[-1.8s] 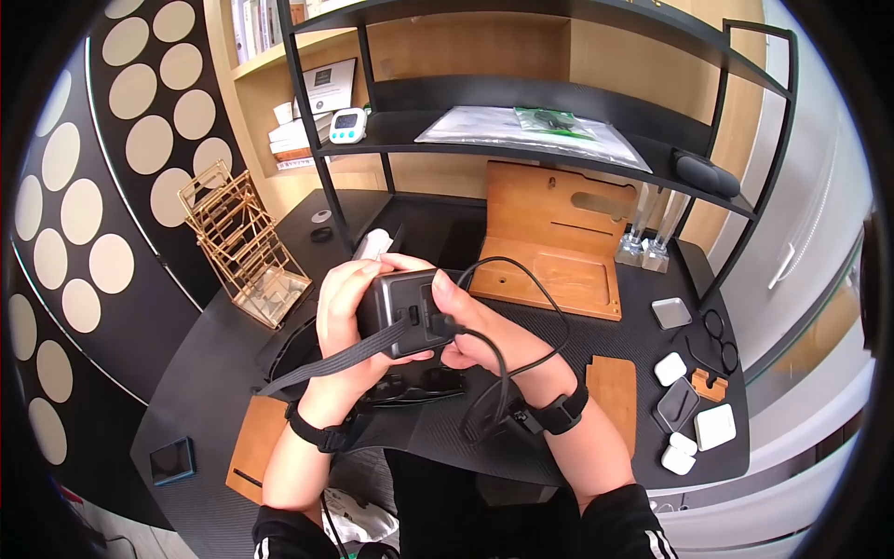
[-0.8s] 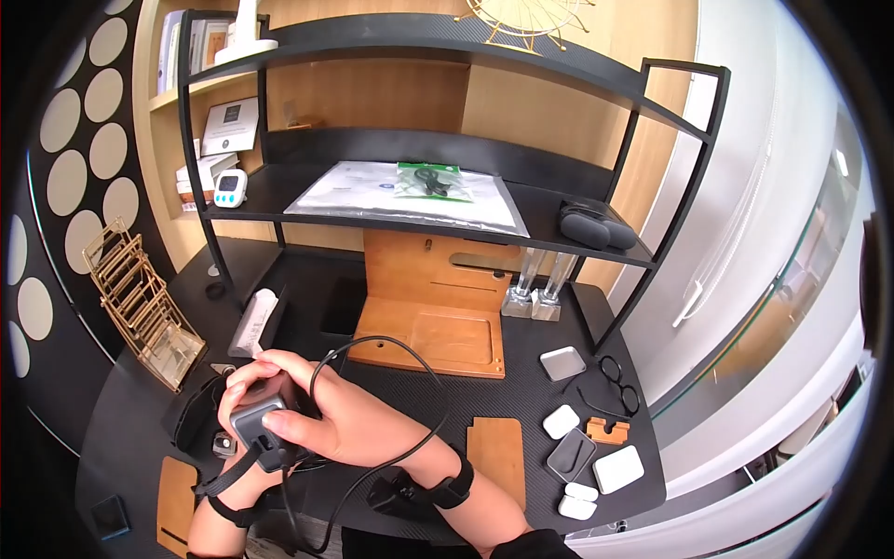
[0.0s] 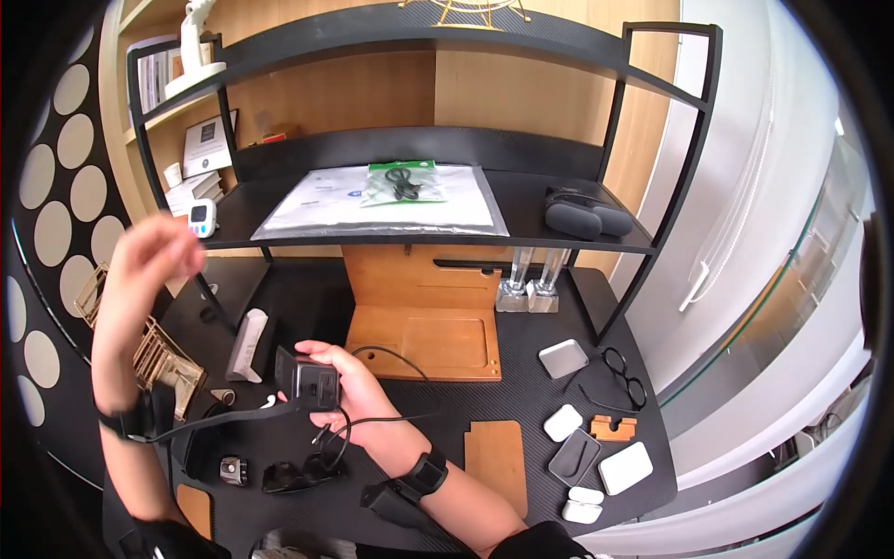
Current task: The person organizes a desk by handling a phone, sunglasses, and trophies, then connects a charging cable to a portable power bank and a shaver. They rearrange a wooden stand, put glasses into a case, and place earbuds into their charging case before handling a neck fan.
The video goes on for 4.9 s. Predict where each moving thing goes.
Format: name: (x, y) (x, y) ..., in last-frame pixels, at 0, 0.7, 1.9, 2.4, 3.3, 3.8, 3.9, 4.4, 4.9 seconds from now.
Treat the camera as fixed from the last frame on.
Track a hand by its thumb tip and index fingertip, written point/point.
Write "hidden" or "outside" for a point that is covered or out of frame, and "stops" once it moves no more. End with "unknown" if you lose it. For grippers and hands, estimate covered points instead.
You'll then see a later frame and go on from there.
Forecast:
gray power bank with strap and cable: (313, 383) (331, 371) (325, 372) (330, 372) (329, 366) (351, 355) (343, 363) (290, 318) (281, 313)
green and white cable packet: (402, 183) (407, 182) (406, 150) (410, 164) (410, 191) stops
left hand: (185, 243)/(194, 241) (418, 191)/(374, 165) (395, 233)/(390, 177) (398, 186)/(398, 157) (343, 240)/(336, 183) (297, 488)/(287, 433) (307, 496)/(298, 446) (316, 485)/(309, 445) (306, 477)/(311, 444)
right hand: (317, 355)/(301, 345) (335, 340)/(319, 335) (329, 339)/(319, 341) (330, 339)/(320, 340) (340, 338)/(327, 335) (369, 331)/(357, 328) (357, 338)/(349, 339) (283, 293)/(281, 303) (271, 296)/(274, 295)

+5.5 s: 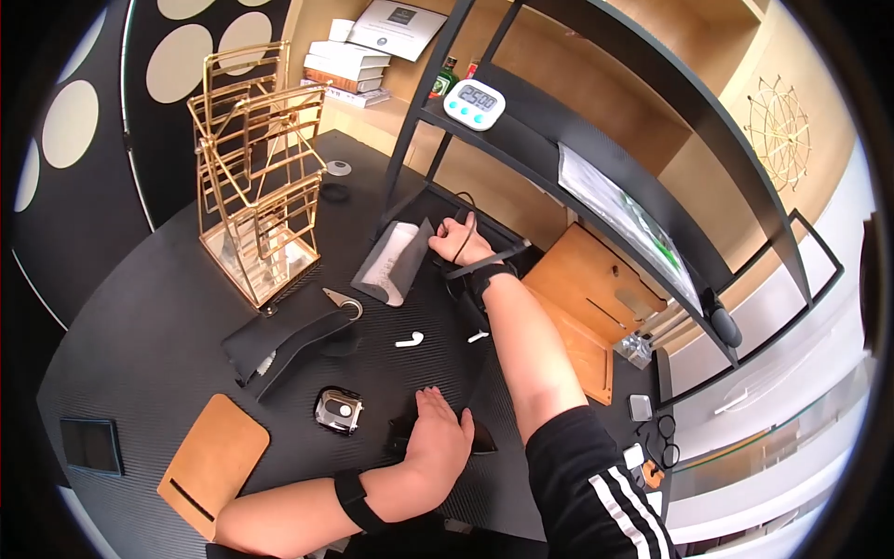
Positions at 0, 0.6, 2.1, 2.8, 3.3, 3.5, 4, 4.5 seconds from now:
gray power bank with strap and cable: (447, 254) (458, 241) (515, 265) (515, 265) (474, 234) (463, 231) (468, 229) (456, 233)
left hand: (457, 452)/(460, 408) (456, 453)/(461, 406) (497, 456)/(503, 420) (487, 377)/(482, 311) (477, 254)/(464, 214) (463, 259)/(459, 219) (466, 263)/(471, 229) (461, 248)/(451, 211)
right hand: (436, 244)/(440, 236) (462, 232)/(467, 214) (644, 520)/(647, 516) (657, 495)/(655, 494) (656, 507)/(651, 511) (665, 529)/(644, 528) (650, 546)/(629, 538) (647, 546)/(618, 539)

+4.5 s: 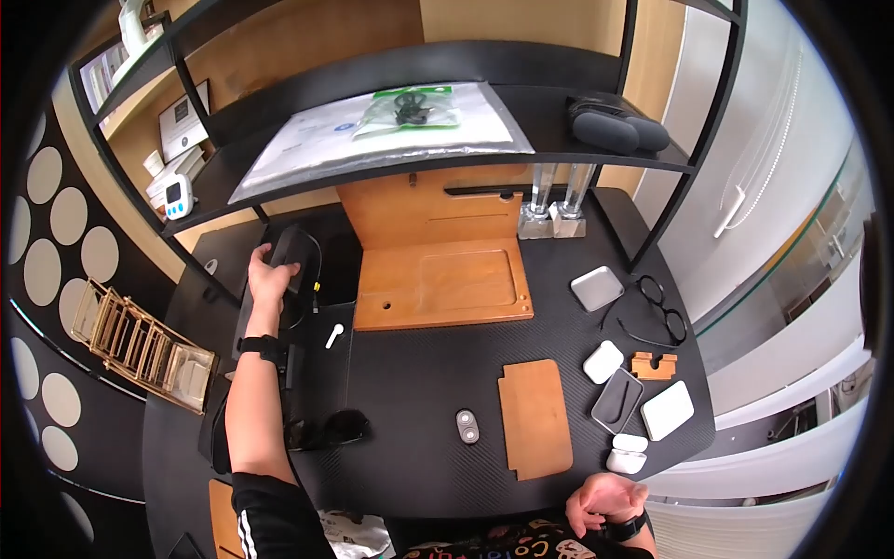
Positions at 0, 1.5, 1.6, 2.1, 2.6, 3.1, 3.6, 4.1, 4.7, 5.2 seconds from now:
gray power bank with strap and cable: (288, 256) (432, 400) (433, 402) (424, 404) stops
black smartphone: (337, 270) (337, 270) (337, 270) (341, 262) (339, 274) (305, 286) (340, 385) (360, 377) stops
left hand: (291, 269)/(267, 246) (425, 442)/(412, 414) (424, 447)/(411, 421) (351, 276)/(325, 259) (353, 282)/(315, 264) (313, 269)/(301, 256) (323, 398)/(326, 383) (353, 380)/(351, 350) (255, 514)/(249, 488) (260, 550)/(252, 529)
right hand: (644, 497)/(580, 504) (636, 507)/(586, 504) (638, 509)/(582, 504) (626, 504)/(573, 507) (619, 503)/(574, 509) (608, 503)/(567, 511) (607, 499)/(569, 505) (604, 482)/(580, 465) (558, 188)/(584, 157) (563, 193)/(568, 185)

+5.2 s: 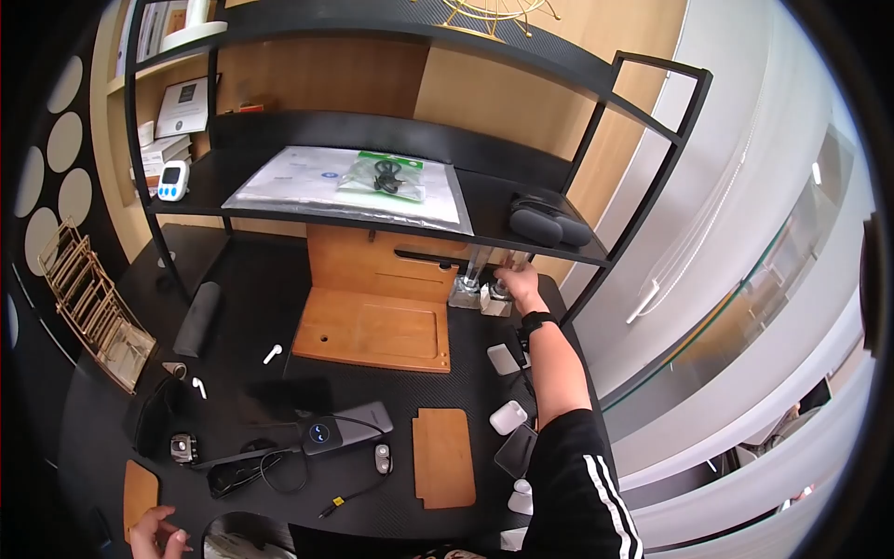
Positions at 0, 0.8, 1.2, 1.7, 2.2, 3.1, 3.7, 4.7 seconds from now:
crystal trophy with slanted top: (506, 279) (512, 298) (502, 310) (600, 212) (553, 156) (349, 229) (235, 270) (246, 273)
left hand: (178, 533)/(172, 511) (226, 538)/(223, 521) (231, 536)/(228, 517) (249, 521)/(246, 500) (226, 538)/(225, 521) (214, 527)/(214, 515) (177, 506)/(178, 503) (174, 494)/(176, 488)
right hand: (495, 272)/(501, 266) (502, 311)/(501, 292) (497, 326)/(488, 313) (565, 241)/(578, 200) (530, 164)/(538, 135) (335, 295)/(314, 234) (238, 273)/(224, 257) (440, 345)/(458, 347)

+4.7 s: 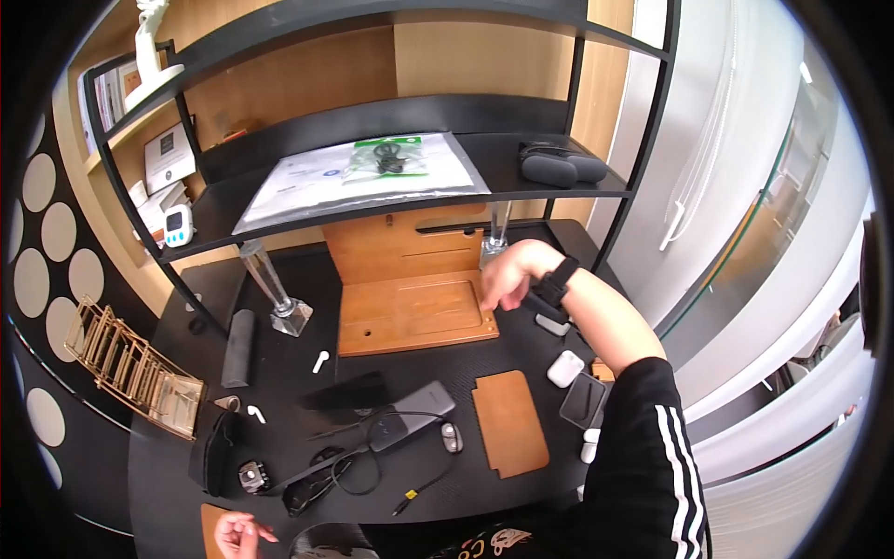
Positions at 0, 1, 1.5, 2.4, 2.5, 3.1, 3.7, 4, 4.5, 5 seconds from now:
crystal trophy with slanted top: (274, 288) (274, 288) (274, 288) (274, 288) (274, 288) (274, 288) (274, 288) (274, 288) (266, 301) (188, 360)
crystal trophy with pointed top: (497, 233) (522, 259) (560, 307) (352, 351) (351, 348) (357, 343) (344, 325) (353, 308) (413, 273) (370, 302)
left hand: (251, 524)/(252, 519) (277, 497)/(281, 494) (346, 516)/(297, 448) (357, 469)/(328, 386) (356, 470)/(331, 385) (365, 477)/(334, 390) (307, 434)/(255, 352) (261, 313)/(244, 299) (273, 300)/(264, 294) (194, 357)/(197, 335)
right hand: (482, 311)/(500, 310) (513, 248)/(515, 244) (547, 334)/(550, 314) (369, 318)/(348, 315) (376, 317)/(343, 310) (379, 317)/(341, 311) (333, 310)/(323, 284) (339, 346)/(320, 290) (417, 303)/(377, 223) (377, 313)/(350, 240)

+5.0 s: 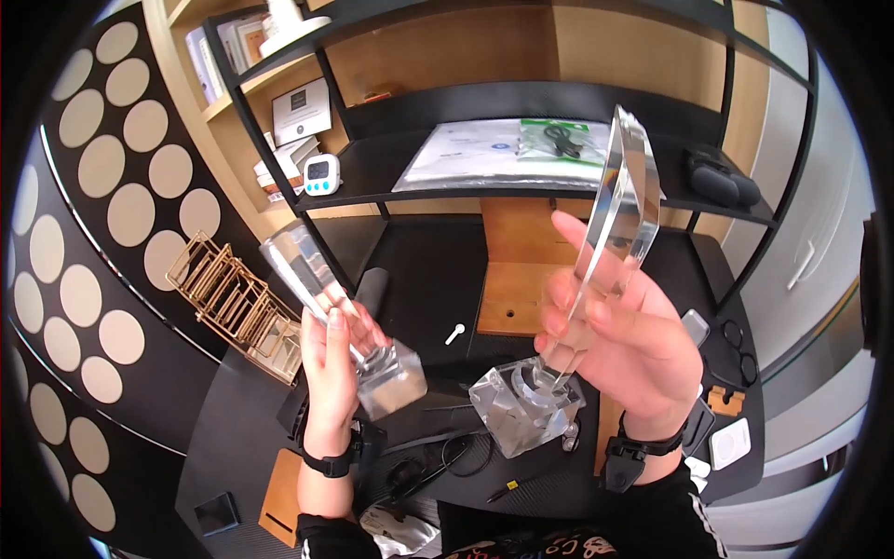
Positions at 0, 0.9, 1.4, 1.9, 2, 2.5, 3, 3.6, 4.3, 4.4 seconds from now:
crystal trophy with slanted top: (342, 319) (385, 351) (410, 359) (423, 362) (424, 362) (425, 366) (420, 381) (396, 367) stops
crystal trophy with pointed top: (587, 293) (482, 328) (473, 339) (476, 335) (476, 336) (475, 338) (478, 335) (461, 346) (453, 347) (454, 347)
left hand: (337, 313)/(343, 290) (400, 339)/(408, 323) (428, 350)/(430, 333) (437, 351)/(441, 335) (437, 351)/(442, 335) (439, 354)/(450, 335) (451, 382)/(447, 338) (376, 339)/(421, 327) (372, 338)/(411, 320) (376, 339)/(409, 319)
right hand: (599, 308)/(562, 222) (464, 332)/(480, 247) (456, 349)/(465, 266) (456, 344)/(467, 260) (456, 346)/(465, 262) (455, 346)/(464, 263) (458, 347)/(477, 255) (445, 361)/(454, 273) (440, 369)/(450, 279) (440, 368)/(451, 279)

